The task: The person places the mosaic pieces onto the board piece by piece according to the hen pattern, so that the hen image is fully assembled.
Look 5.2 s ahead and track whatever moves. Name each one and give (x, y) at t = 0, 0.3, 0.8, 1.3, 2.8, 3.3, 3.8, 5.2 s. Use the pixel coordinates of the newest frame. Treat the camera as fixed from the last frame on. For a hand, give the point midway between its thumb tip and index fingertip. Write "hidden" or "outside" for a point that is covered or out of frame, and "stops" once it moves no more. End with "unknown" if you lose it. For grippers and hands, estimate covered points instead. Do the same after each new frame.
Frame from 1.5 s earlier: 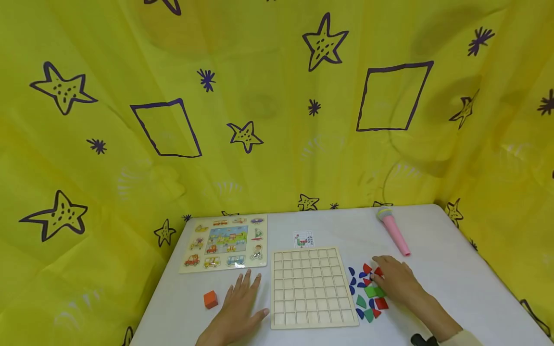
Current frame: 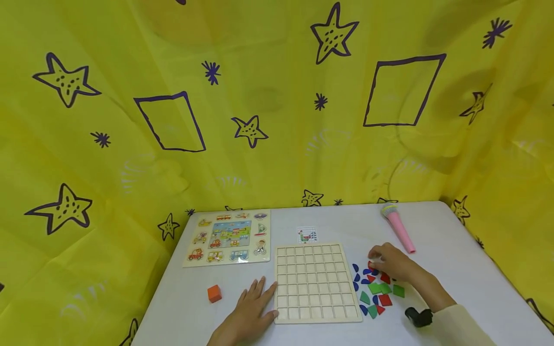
red quarter-circle mosaic piece: (371, 265) (369, 263) (368, 262) (366, 258) (294, 257) stops
right hand: (373, 264) (375, 264) (371, 263) (368, 260) (296, 259) (294, 262) (294, 263) (352, 260)

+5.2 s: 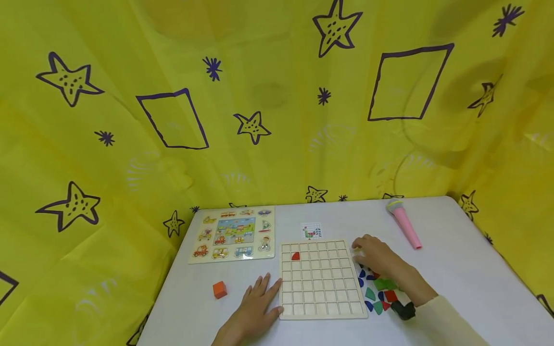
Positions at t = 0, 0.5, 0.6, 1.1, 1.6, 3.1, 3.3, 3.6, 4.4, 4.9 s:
red fan-shaped mosaic piece: (390, 264) (390, 264) (389, 264) (389, 263) (389, 263) (397, 251) stops
right hand: (357, 256) (394, 269) (395, 271) (395, 268) (392, 266) (379, 276) (377, 275) (376, 273) (381, 272) (384, 271)

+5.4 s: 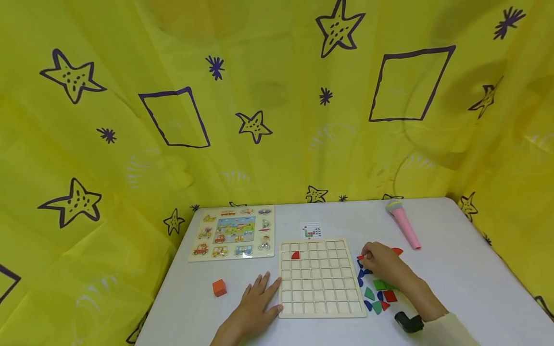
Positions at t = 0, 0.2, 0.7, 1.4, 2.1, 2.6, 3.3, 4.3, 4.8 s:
small red triangle mosaic piece: (362, 258) (340, 256) (292, 259) (286, 261) stops
white eye tile with black dot: hidden hidden (400, 275) (400, 275) (400, 275) (400, 275) (400, 275) (399, 275) (390, 265)
right hand: (365, 261) (345, 259) (298, 262) (290, 264) (289, 268) (292, 267) (301, 265) (400, 278) (393, 266)

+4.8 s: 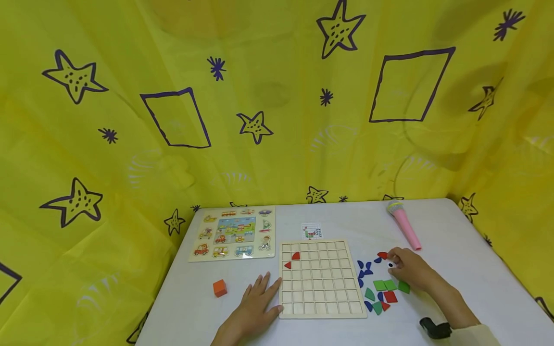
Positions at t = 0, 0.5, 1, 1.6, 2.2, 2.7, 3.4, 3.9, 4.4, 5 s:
white eye tile with black dot: (390, 265) (380, 260) (347, 246) (305, 260) (297, 263) stops
right hand: (393, 266) (383, 262) (349, 249) (308, 262) (300, 268) (299, 268) (326, 265) (362, 266) (322, 263) (297, 267)

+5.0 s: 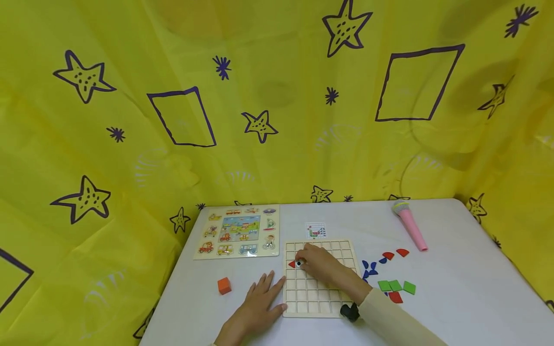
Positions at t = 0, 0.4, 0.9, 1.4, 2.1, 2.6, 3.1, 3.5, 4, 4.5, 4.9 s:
green square mosaic piece: (409, 287) (409, 287) (409, 287) (409, 287) (409, 287) (408, 287) (407, 287) (408, 283) (404, 278) (389, 273) (359, 265)
right hand: (301, 266) (301, 266) (300, 267) (303, 265) (304, 265) (349, 265) (407, 281) (412, 284) (408, 279) (393, 272) (362, 267)

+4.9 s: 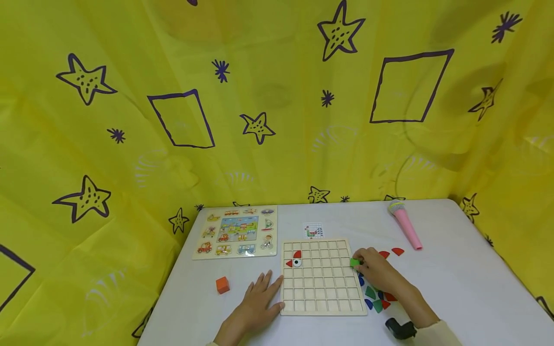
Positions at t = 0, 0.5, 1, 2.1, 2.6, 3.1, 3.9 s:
green square mosaic piece: (355, 263) (311, 266) (300, 272) stops
right hand: (358, 266) (313, 268) (303, 276) (302, 277) (329, 272) (380, 275) (390, 281)

